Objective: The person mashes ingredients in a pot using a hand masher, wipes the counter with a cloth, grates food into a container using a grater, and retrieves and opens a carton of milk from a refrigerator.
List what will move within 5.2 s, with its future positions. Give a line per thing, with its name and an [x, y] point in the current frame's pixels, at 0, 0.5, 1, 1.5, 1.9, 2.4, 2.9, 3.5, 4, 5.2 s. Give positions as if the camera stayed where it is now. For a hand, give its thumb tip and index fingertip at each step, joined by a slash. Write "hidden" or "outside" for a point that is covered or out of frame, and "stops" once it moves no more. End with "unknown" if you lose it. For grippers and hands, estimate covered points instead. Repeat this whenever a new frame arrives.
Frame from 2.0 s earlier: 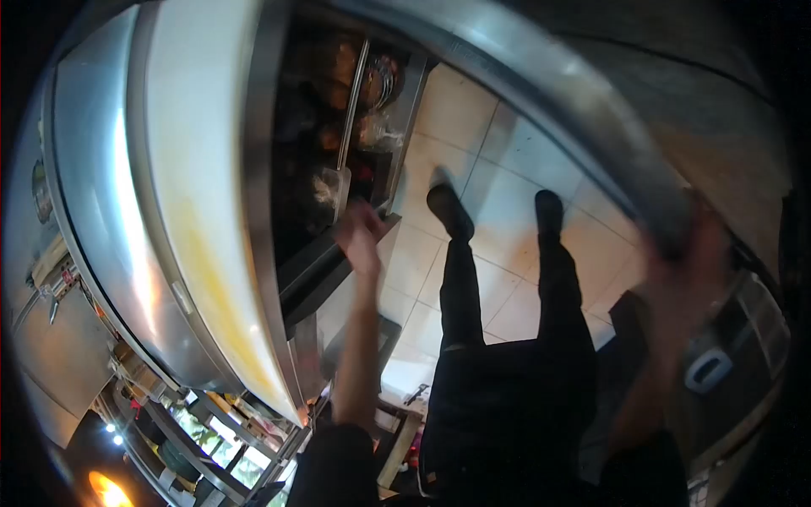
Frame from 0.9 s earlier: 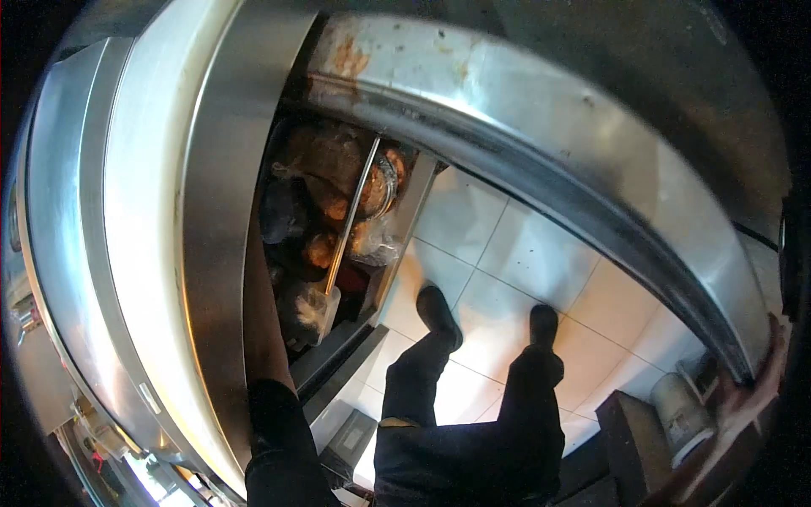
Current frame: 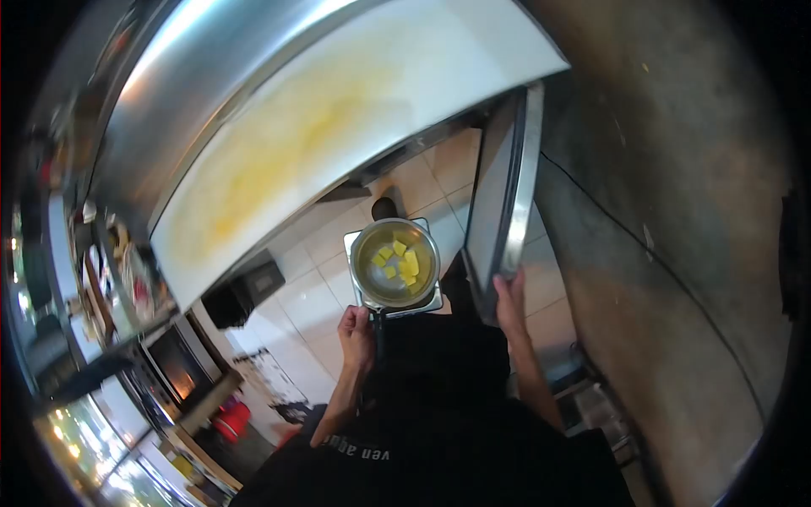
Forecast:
square steel pan: [393, 269] [327, 288] [332, 241] stops
round steel bowl with yellow cubes: [394, 262] [318, 278] [390, 156] [476, 136] stops
flat grater with black handle: [376, 308] [317, 323] [309, 269] [293, 286] [259, 327] [285, 294] [300, 296] [278, 291] [281, 297] [295, 303]
chunk of yellow cheese: hidden hidden [322, 265] [303, 286] [305, 276] [297, 247] [280, 281] [282, 266] [297, 263] [280, 257]
left hand: [361, 301]/[364, 314] [310, 338]/[320, 346] [301, 301]/[312, 303] [300, 341]/[293, 326] [288, 400]/[280, 383] [303, 355]/[300, 343] [319, 347]/[323, 335] [306, 353]/[315, 343] [303, 353]/[305, 344] [321, 350]/[323, 342]
right hand: [497, 272]/[511, 256] [430, 261]/[441, 246] [434, 196]/[428, 194] [346, 285]/[346, 261] [323, 278]/[305, 261] [296, 213]/[291, 218] [286, 283]/[272, 262] [287, 266]/[275, 232] [288, 256]/[295, 236] [278, 256]/[275, 239]

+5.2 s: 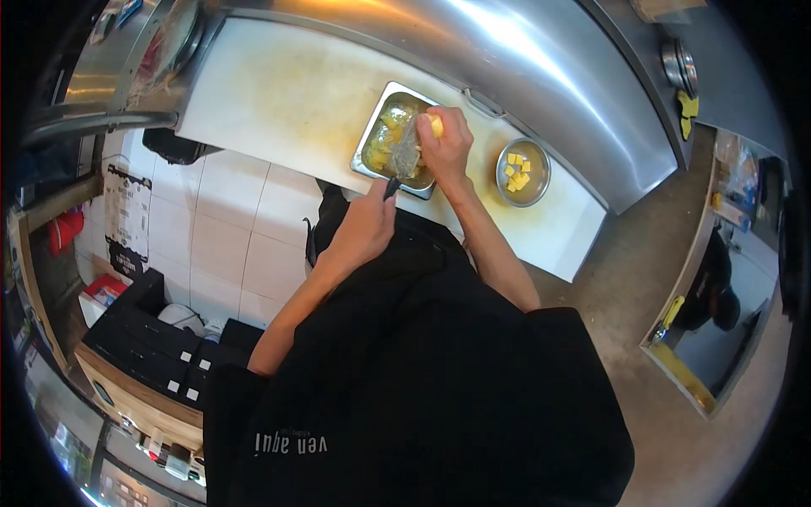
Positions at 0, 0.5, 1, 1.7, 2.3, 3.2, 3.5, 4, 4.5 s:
flat grater with black handle: [405, 155] [420, 162] [403, 159] [401, 149] [404, 153] [395, 140] [404, 152] [399, 144] [396, 148]
chunk of yellow cheese: [433, 127] [433, 124] [422, 138] [424, 135] [424, 124] [416, 142] [433, 119] [421, 132] [433, 131]
left hand: [391, 197]/[389, 193] [410, 216]/[406, 205] [399, 203]/[394, 194] [403, 198]/[395, 195] [403, 198]/[394, 194] [395, 196]/[387, 188] [402, 205]/[394, 196] [393, 190]/[388, 187] [389, 194]/[384, 190]

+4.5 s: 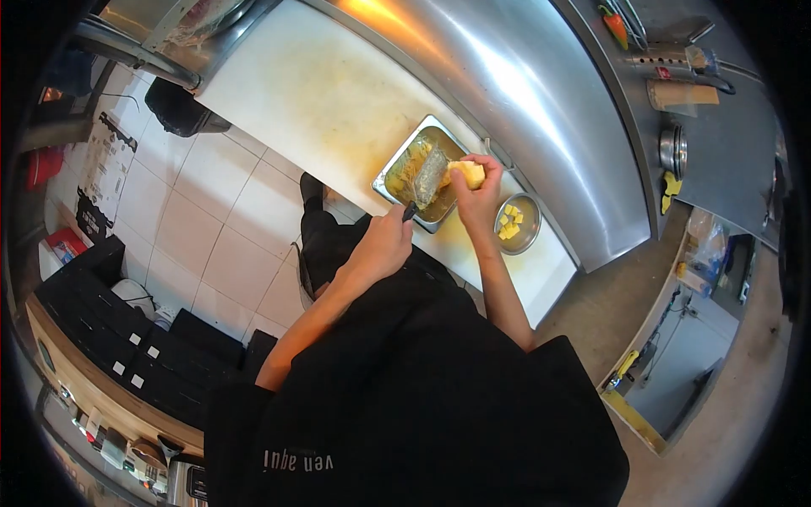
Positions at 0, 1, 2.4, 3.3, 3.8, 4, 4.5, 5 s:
chunk of yellow cheese: [465, 174] [447, 185] hidden hidden hidden hidden hidden hidden
left hand: [411, 222]/[405, 216] [424, 235]/[416, 227] [422, 230]/[416, 225] stops
right hand: [457, 170]/[473, 158] [437, 166]/[440, 172] [444, 164]/[450, 175] [431, 165]/[434, 174] [436, 153]/[439, 163] [429, 164]/[434, 177] [443, 155]/[446, 165] [438, 155]/[446, 165]

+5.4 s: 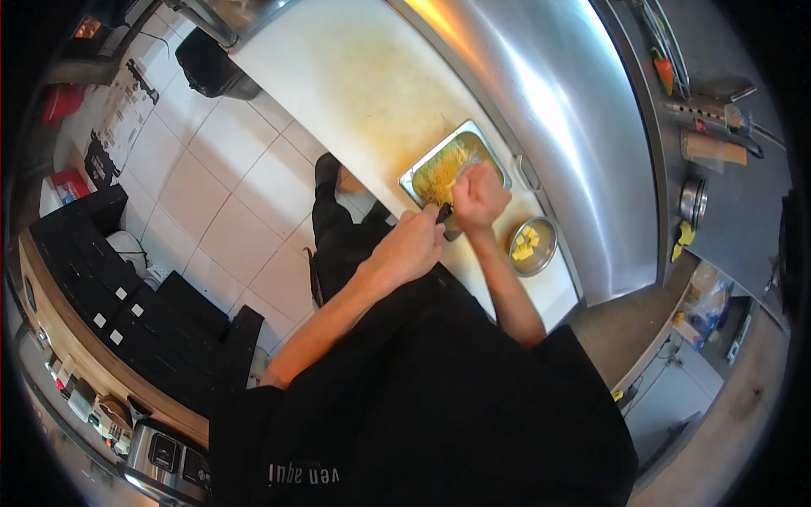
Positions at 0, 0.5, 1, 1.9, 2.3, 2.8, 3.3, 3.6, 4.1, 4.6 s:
square steel pan: [452, 177] [452, 177] [452, 177] [452, 177] [452, 177] [452, 177] [452, 177] [452, 176] [314, 170] [114, 149]
flat grater with black handle: [459, 183] [464, 180] [459, 186] [464, 182] [466, 193] [514, 237] [530, 244] [530, 243] [530, 243] hidden
left hand: [441, 227]/[432, 223] [445, 227]/[436, 225] [445, 229]/[435, 226] [448, 230]/[438, 228] [443, 235]/[435, 234] [494, 261]/[482, 257] [518, 276]/[507, 260] [434, 214]/[423, 207] [295, 220]/[297, 212] [105, 188]/[108, 186]
right hand: [464, 173]/[470, 187] [481, 163]/[484, 179] [477, 167]/[482, 183] [482, 160]/[486, 173] [496, 160]/[498, 171] [570, 239]/[558, 239] [565, 258]/[565, 255] [516, 221]/[530, 205] [307, 203]/[289, 172] [106, 169]/[94, 162]

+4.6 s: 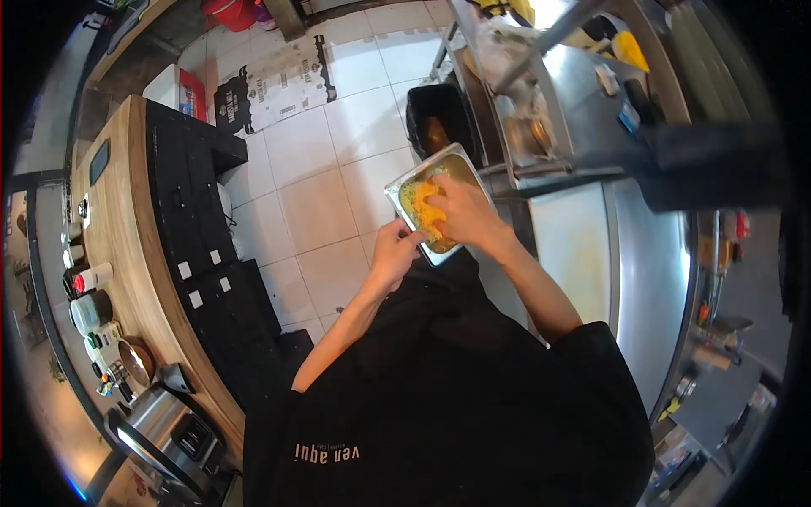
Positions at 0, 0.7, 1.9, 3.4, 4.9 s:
square steel pan: [440, 203] outside outside outside hidden
left hand: [423, 233]/[422, 232] outside outside outside [359, 2]/[362, 10]
right hand: [437, 221]/[428, 200] outside outside outside unknown

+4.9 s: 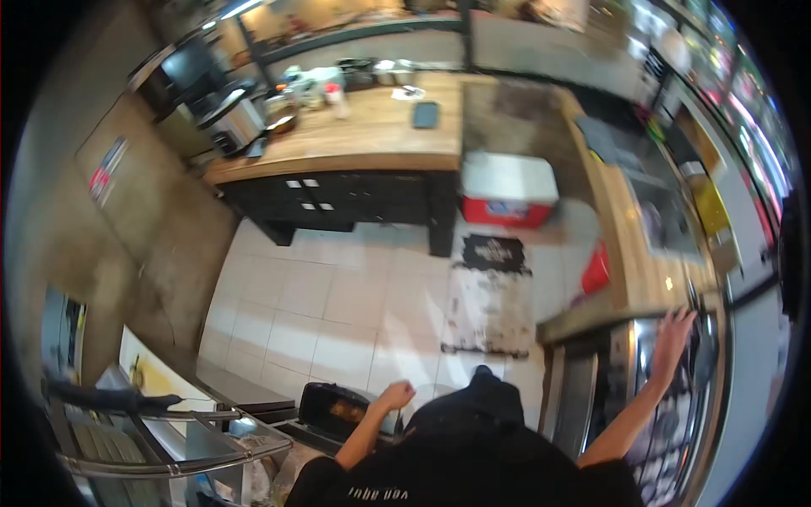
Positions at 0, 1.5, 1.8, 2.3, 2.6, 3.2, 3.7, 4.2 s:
mini fridge door: [185, 131] [185, 131] [187, 131] [184, 144] [177, 147] [214, 167] stops
small blue carton: hidden hidden hidden hidden [177, 112] [180, 110] [182, 109] [204, 130]
left hand: [412, 390]/[407, 390] [162, 180]/[169, 184] [159, 136]/[166, 135] [158, 151]/[161, 154] [179, 127]/[180, 125] [195, 102]/[190, 99] [184, 110]/[182, 107] [204, 130]/[205, 126]
right hand: [676, 319]/[681, 310] [281, 229]/[283, 232] [216, 191]/[223, 192] [149, 147]/[159, 139] [136, 154]/[147, 145] [156, 189]/[153, 197] stops

